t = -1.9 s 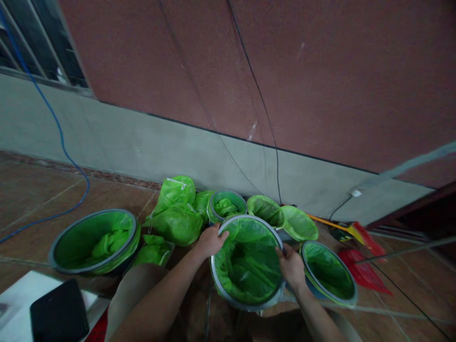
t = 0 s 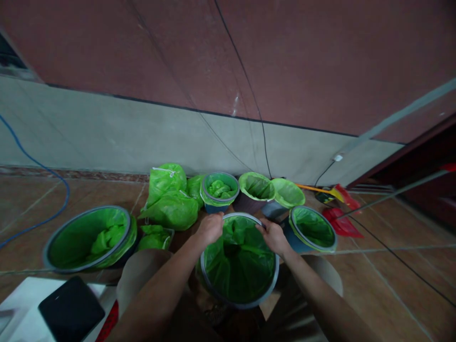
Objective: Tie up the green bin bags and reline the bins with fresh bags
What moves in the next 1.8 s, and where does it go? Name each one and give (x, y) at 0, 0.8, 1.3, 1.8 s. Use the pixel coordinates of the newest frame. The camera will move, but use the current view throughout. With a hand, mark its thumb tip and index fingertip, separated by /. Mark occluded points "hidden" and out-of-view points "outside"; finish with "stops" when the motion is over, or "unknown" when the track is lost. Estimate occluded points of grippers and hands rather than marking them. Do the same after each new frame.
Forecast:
grey-rimmed bin with fresh green liner: (239, 260) (244, 248) (242, 253) (237, 268)
right hand: (257, 225)/(256, 227) (270, 223)/(267, 224) (265, 229)/(269, 217) (243, 225)/(239, 223)

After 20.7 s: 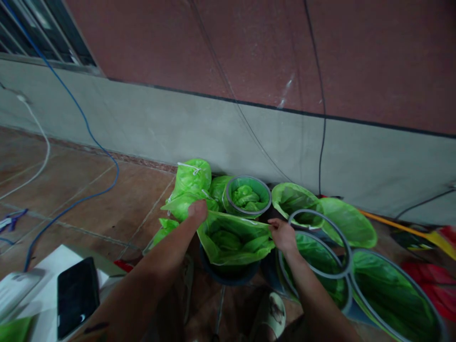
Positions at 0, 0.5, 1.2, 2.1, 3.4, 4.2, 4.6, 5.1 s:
filled green drawstring bag: (234, 239) (233, 243) (235, 238) (237, 237) (228, 244) (232, 246) (234, 245) (238, 255)
left hand: (204, 210)/(203, 208) (241, 224)/(243, 214) (233, 210)/(233, 212) (231, 212)/(233, 215) (235, 193)/(240, 195) (248, 198)/(252, 204) (250, 218)/(252, 225) (260, 251)/(261, 256)
right hand: (273, 227)/(268, 222) (267, 226)/(261, 225) (230, 257)/(227, 256) (227, 261)/(222, 259) (241, 230)/(239, 230) (249, 215)/(245, 223) (272, 207)/(272, 210) (268, 206)/(272, 205)

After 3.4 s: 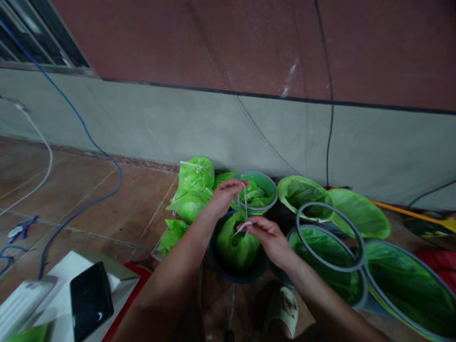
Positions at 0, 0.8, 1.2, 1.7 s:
filled green drawstring bag: (237, 242) (242, 245) (243, 243) (248, 252)
left hand: (241, 189)/(246, 191) (255, 194)/(260, 200) (258, 215)/(260, 221) (270, 248)/(271, 252)
right hand: (251, 228)/(248, 228) (258, 212)/(254, 220) (281, 202)/(281, 205) (276, 201)/(280, 200)

